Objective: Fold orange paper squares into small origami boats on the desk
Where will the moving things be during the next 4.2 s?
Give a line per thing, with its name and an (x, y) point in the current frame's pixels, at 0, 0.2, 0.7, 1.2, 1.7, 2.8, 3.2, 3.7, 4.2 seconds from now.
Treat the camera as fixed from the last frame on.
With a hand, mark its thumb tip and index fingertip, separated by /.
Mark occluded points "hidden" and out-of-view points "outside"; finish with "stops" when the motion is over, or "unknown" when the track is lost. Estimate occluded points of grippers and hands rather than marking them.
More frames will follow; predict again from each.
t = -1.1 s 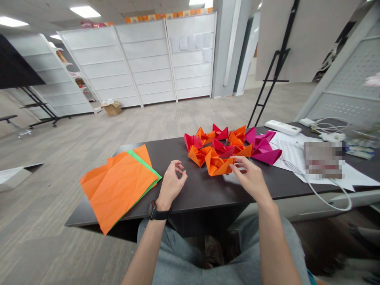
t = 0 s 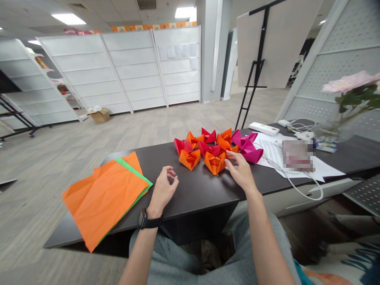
left hand: (175, 177)/(174, 170) (176, 177)/(174, 170) (175, 177)/(173, 170) (176, 177)/(174, 170) (176, 177)/(174, 170) (176, 178)/(175, 170) (177, 177)/(175, 170) (177, 178)/(177, 172) (173, 188)/(174, 183)
right hand: (227, 160)/(226, 152) (227, 159)/(227, 152) (229, 160)/(230, 153) (227, 162)/(226, 157) (226, 163)/(226, 157) (217, 162)/(224, 153) (217, 163)/(226, 151) (194, 235)/(184, 234) outside

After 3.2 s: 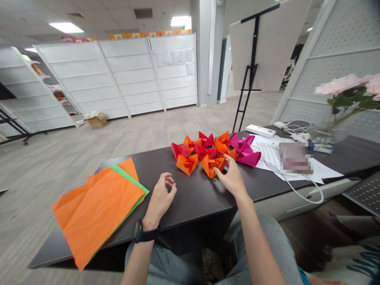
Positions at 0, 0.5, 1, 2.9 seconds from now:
orange paper sheet: (96, 211) (96, 211) (96, 211) (115, 201)
left hand: (174, 184)/(172, 176) (174, 185)/(174, 178) (169, 196)/(171, 190) (96, 276)/(109, 246)
right hand: (215, 168)/(223, 155) (191, 249)/(181, 248) outside outside

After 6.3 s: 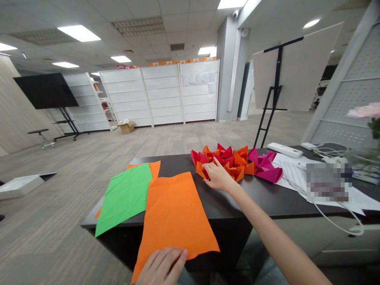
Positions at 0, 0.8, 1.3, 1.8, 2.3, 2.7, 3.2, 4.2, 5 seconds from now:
orange paper sheet: (173, 220) (186, 234) (182, 222) (187, 224) (189, 199) (189, 200) (189, 198) (187, 209) (187, 207)
right hand: (205, 178)/(202, 170) (226, 230)/(198, 211) (216, 242)/(197, 209) (210, 232)/(198, 216) (206, 199)/(207, 195) (209, 201)/(207, 201) (190, 225)/(184, 206) (223, 245)/(202, 225) (215, 233)/(201, 223)

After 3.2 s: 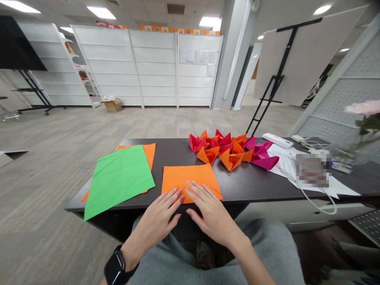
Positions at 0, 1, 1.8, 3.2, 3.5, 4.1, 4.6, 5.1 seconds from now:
orange paper sheet: (190, 182) (187, 192) (188, 191) (188, 190) (186, 188) (190, 186) stops
left hand: (177, 213)/(186, 197) (182, 216)/(192, 205) (164, 204)/(176, 202) (168, 195)/(171, 194) (171, 188)/(167, 181) (174, 202)/(176, 187) (174, 200)/(178, 189) (173, 196)/(175, 183)
right hand: (191, 208)/(185, 190) (223, 226)/(203, 208) (215, 215)/(202, 206) (204, 198)/(199, 204) (203, 192)/(205, 188) (203, 192)/(204, 184) (201, 200)/(195, 194) (204, 195)/(207, 177)

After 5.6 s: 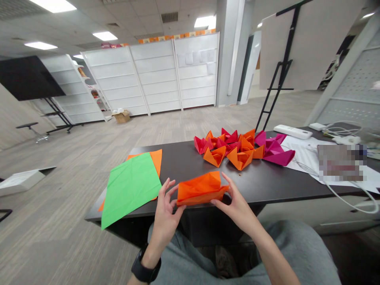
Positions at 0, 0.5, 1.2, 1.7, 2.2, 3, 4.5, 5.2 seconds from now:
orange paper sheet: (201, 189) (195, 199) (199, 213) (208, 196) (204, 194) (201, 192) (196, 183) (196, 184)
left hand: (184, 203)/(168, 180) (180, 195)/(180, 192) (177, 195)/(178, 193) (192, 213)/(197, 194) (185, 204)/(187, 206) (189, 213)/(197, 208) (185, 198)/(188, 197) (190, 203)/(195, 200)
right hand: (214, 197)/(221, 173) (212, 194)/(205, 194) (210, 193)/(204, 194) (222, 184)/(218, 183) (223, 186)/(217, 178) (235, 209)/(216, 200) (213, 196)/(213, 204) (215, 195)/(214, 195)

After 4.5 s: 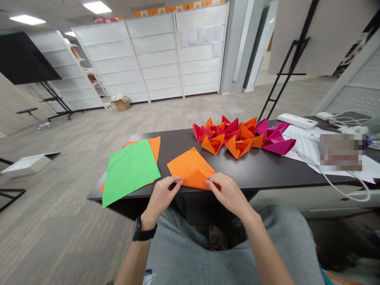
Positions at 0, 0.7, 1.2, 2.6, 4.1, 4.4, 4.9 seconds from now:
left hand: (181, 182)/(183, 182) (185, 187)/(190, 184) (187, 194)/(196, 186) (180, 181)/(183, 176) (198, 182)/(202, 186) (188, 197)/(194, 196) (188, 176)/(186, 167)
right hand: (207, 181)/(208, 188) (210, 180)/(209, 181) (206, 190)/(200, 182) (203, 185)/(197, 176) (206, 185)/(199, 179) (202, 188)/(199, 179) (201, 189)/(198, 180)

